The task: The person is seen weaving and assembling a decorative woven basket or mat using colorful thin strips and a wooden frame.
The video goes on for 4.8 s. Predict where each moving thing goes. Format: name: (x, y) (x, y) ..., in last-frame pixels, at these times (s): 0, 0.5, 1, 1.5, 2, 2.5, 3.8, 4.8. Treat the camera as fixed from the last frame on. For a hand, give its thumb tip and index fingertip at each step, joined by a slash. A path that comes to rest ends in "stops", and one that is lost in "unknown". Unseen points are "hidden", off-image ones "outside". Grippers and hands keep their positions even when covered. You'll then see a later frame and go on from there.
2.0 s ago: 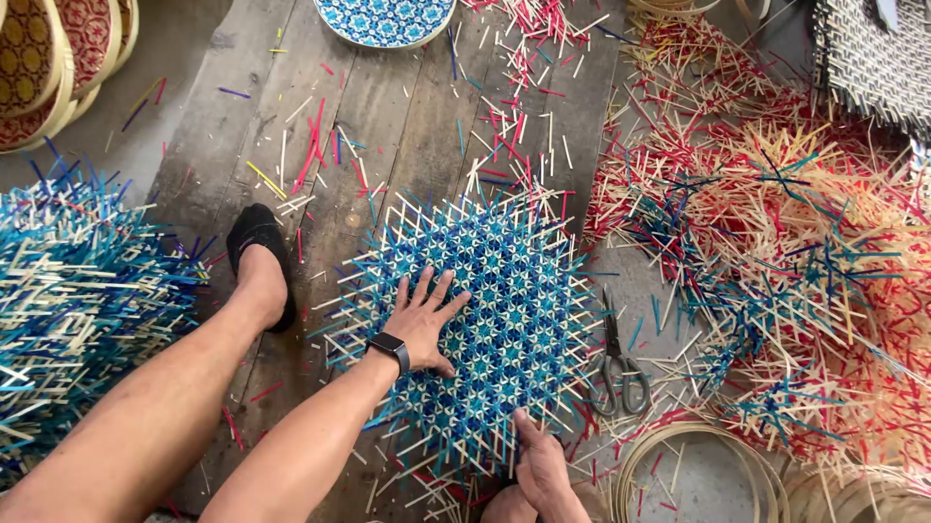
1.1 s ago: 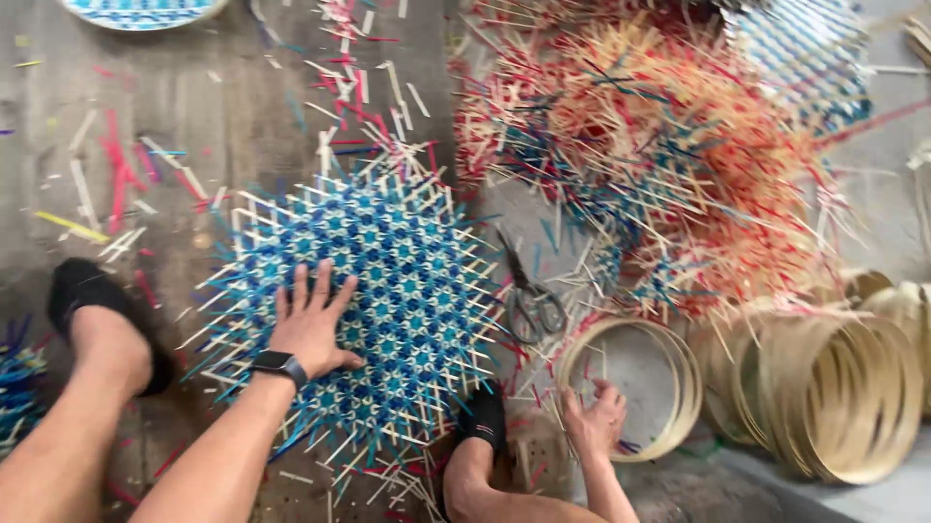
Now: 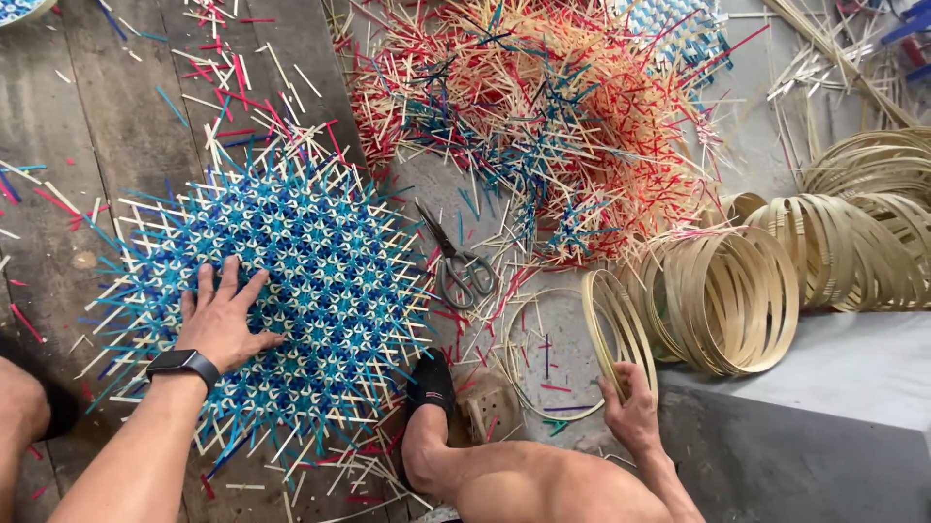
blue patterned woven mat: (265, 298) (264, 300) (262, 300) (225, 315) stops
single bamboo hoop: (620, 341) (615, 344) (611, 343) (401, 321) (248, 281) (173, 261) (246, 318) (255, 315)
small bunch of bamboo hoops: (611, 344) (596, 348) (588, 350) (544, 339) stops
left hand: (281, 343)/(265, 273) (281, 342)/(263, 273) (279, 344)/(262, 274) (282, 235)/(320, 253) (72, 236)/(108, 253) (10, 273)/(46, 293) (153, 347)/(142, 342) (165, 348)/(152, 345)
right hand: (601, 381)/(613, 370) (609, 376)/(601, 377) (594, 379)/(602, 373) (459, 172)/(457, 181) (397, 192)/(379, 171) (372, 219)/(346, 203) (354, 271)/(362, 262) (359, 273)/(366, 266)

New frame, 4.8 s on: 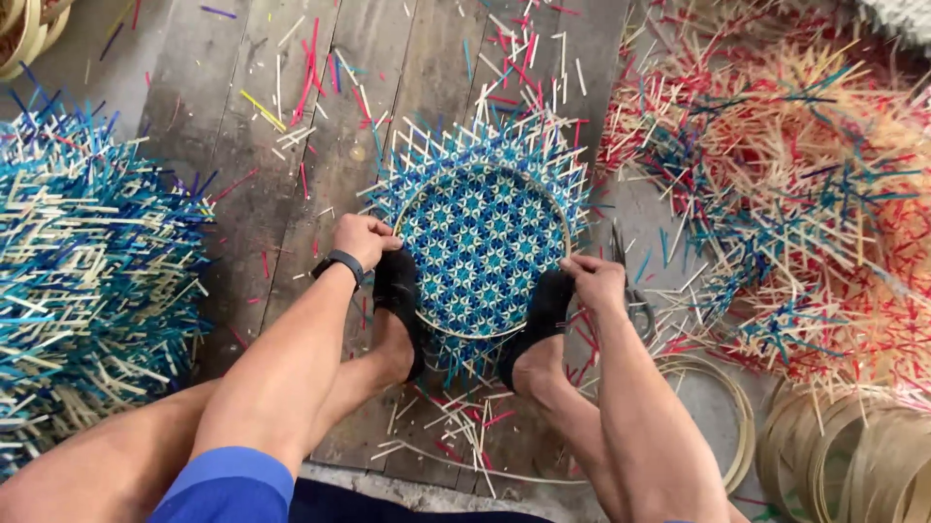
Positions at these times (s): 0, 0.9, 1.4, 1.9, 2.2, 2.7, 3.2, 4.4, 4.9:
blue patterned woven mat: (480, 247) (490, 208) (487, 228) (487, 238) (482, 242) (470, 242) (475, 254) (505, 227) (498, 252)
single bamboo hoop: (482, 251) (492, 239) (478, 256) (479, 258) (475, 262) (468, 267) (474, 257) (489, 240) hidden
metal scissors: (628, 291) (628, 291) (628, 291) (628, 291) (628, 291) (628, 291) (628, 291) hidden (590, 289)
round wooden mold with two feet: hidden hidden hidden hidden hidden hidden hidden (491, 237) (475, 261)
left hand: (397, 239)/(390, 231) (493, 166)/(497, 163) (499, 151)/(475, 166) (495, 156)/(469, 172) (492, 159)/(472, 169) (403, 174)/(400, 198) (392, 184)/(391, 195) (371, 182)/(395, 187) (486, 309)/(494, 213)
right hand: (562, 261)/(569, 257) (496, 218)/(499, 197) (533, 161)/(530, 161) (547, 178)/(546, 206) (540, 164)/(555, 176) (421, 162)/(460, 177) (621, 247)/(632, 238) (601, 260)/(581, 253) (583, 329)/(611, 318)

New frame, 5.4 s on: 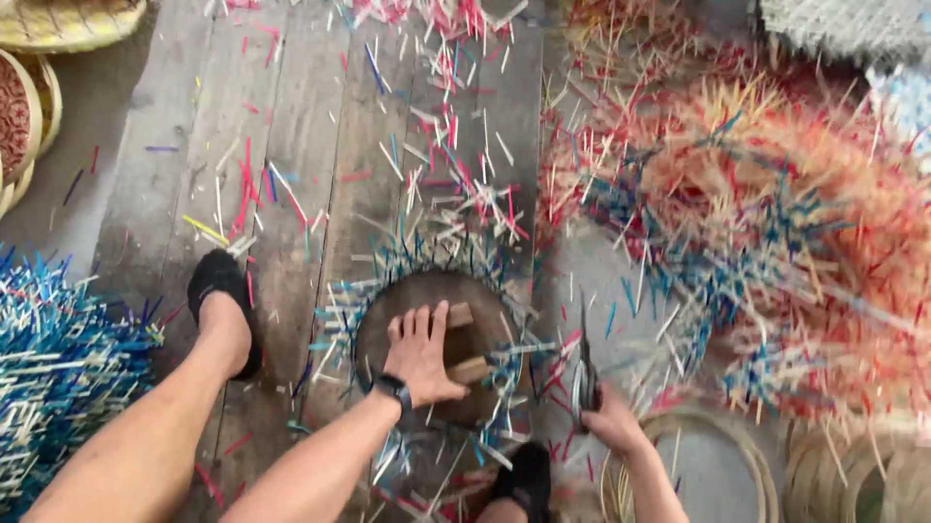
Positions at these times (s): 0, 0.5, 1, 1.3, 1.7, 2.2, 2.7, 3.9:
blue patterned woven mat: (433, 346) (439, 334) (439, 335) (454, 344) (455, 347) (449, 349) (448, 349) (446, 368)
metal scissors: (585, 370) (573, 368) (588, 391) (554, 367) (550, 332) (539, 332) stops
round wooden mold with two feet: (435, 347) (439, 334) (439, 335) (453, 346) (455, 349) (449, 350) (448, 351) (446, 370)
left hand: (466, 383)/(441, 292) (499, 343)/(492, 315) (463, 386)/(430, 287) (478, 394)/(468, 303) (472, 397)/(466, 304) (448, 402)/(474, 310) (488, 384)/(452, 299) (448, 354)/(408, 276)
right hand: (583, 405)/(586, 383) (532, 382)/(543, 374) (579, 416)/(606, 416) (550, 375)/(584, 363) (553, 344)/(585, 329) (555, 340)/(570, 322) (548, 355)/(571, 331) (574, 356)/(577, 347)

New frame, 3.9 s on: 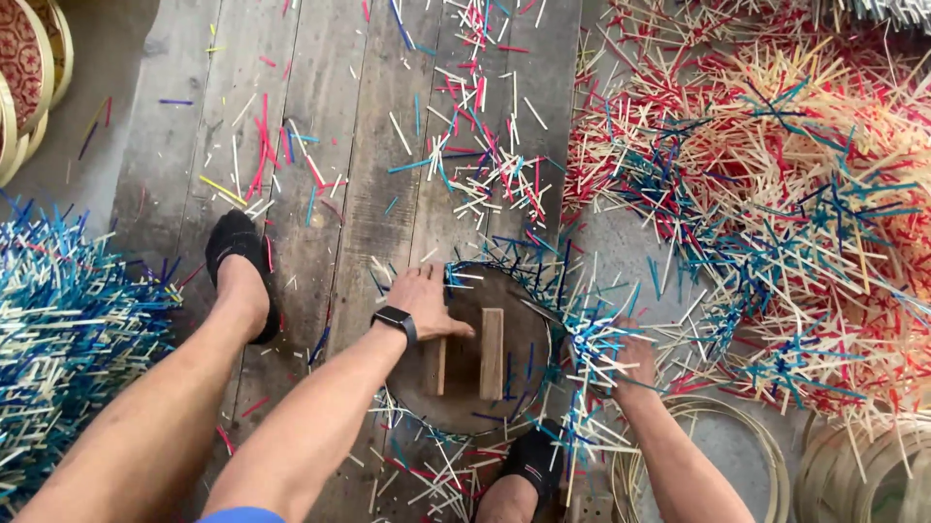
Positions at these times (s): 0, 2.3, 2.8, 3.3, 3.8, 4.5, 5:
blue patterned woven mat: (468, 349) (465, 325) (464, 338) stops
round wooden mold with two feet: (468, 350) (465, 326) (464, 338) stops
tangle of blue and white strip offcuts: (599, 346) (590, 325) (602, 326) (607, 330) (599, 321) (589, 318) (595, 326)
left hand: (471, 335)/(434, 253) (453, 375)/(491, 345) (445, 386)/(483, 362) (516, 327)/(431, 291) (519, 349)/(448, 286) (501, 377)/(474, 290) (500, 380)/(472, 291)
right hand: (596, 343)/(599, 335) (603, 322)/(603, 318) (584, 329)/(586, 311) (566, 328)/(580, 311) (575, 322)/(582, 300) (584, 372)/(582, 351) (586, 355)/(586, 349)

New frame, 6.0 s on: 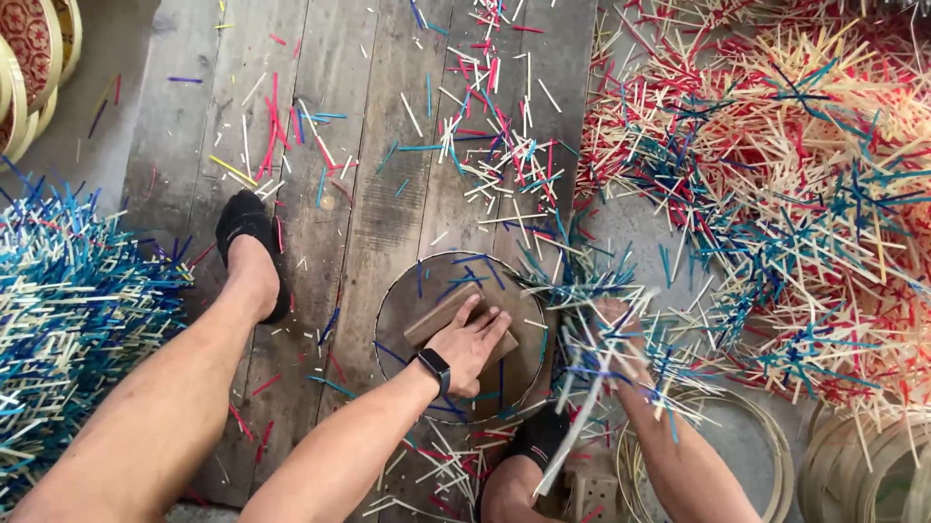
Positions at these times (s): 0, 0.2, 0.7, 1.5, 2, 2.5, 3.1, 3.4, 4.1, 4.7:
single bamboo hoop: (461, 338) (454, 337) (452, 336) (449, 310) (452, 313) (460, 317) stops
metal scissors: (564, 312) (549, 296) (552, 299) (665, 332) (641, 371) (598, 363) (599, 372) stops
round wooden mold with two feet: (461, 338) (454, 337) (452, 336) (449, 310) (452, 313) (460, 317) (458, 317) (451, 321) (464, 315) (459, 317)
tangle of blue and white strip offcuts: (599, 320) (579, 282) (576, 262) (602, 291) (660, 254) stops
left hand: (467, 387)/(505, 316) (459, 390)/(502, 325) (447, 388)/(499, 339) (492, 338)/(491, 298) (507, 319)/(498, 277) (547, 207)/(535, 196) (508, 247)/(502, 244) (408, 237)/(391, 245) (372, 310)/(390, 316) (423, 382)/(429, 380)
right hand: (589, 322)/(592, 314) (579, 325)/(586, 309) (575, 313)/(585, 307) (692, 363)/(700, 365) (626, 367)/(627, 381) (586, 369)/(598, 360) (532, 339)/(532, 341) (522, 358)/(527, 375) (530, 371)/(525, 372) (510, 376)/(506, 376)

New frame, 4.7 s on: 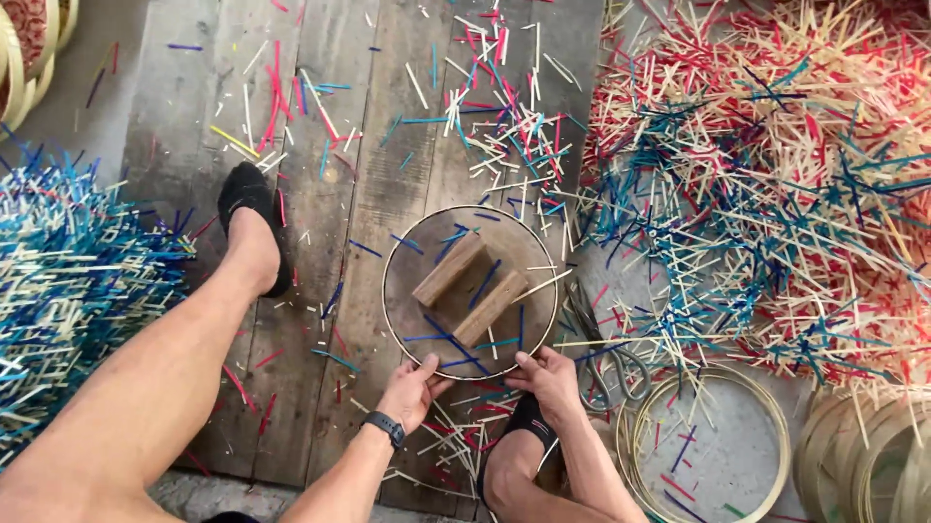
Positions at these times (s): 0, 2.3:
single bamboo hoop: (470, 292) outside
round wooden mold with two feet: (470, 292) (492, 285)
left hand: (433, 356)/(438, 355) (141, 186)/(154, 139)
right hand: (519, 352)/(516, 352) (577, 328)/(553, 309)

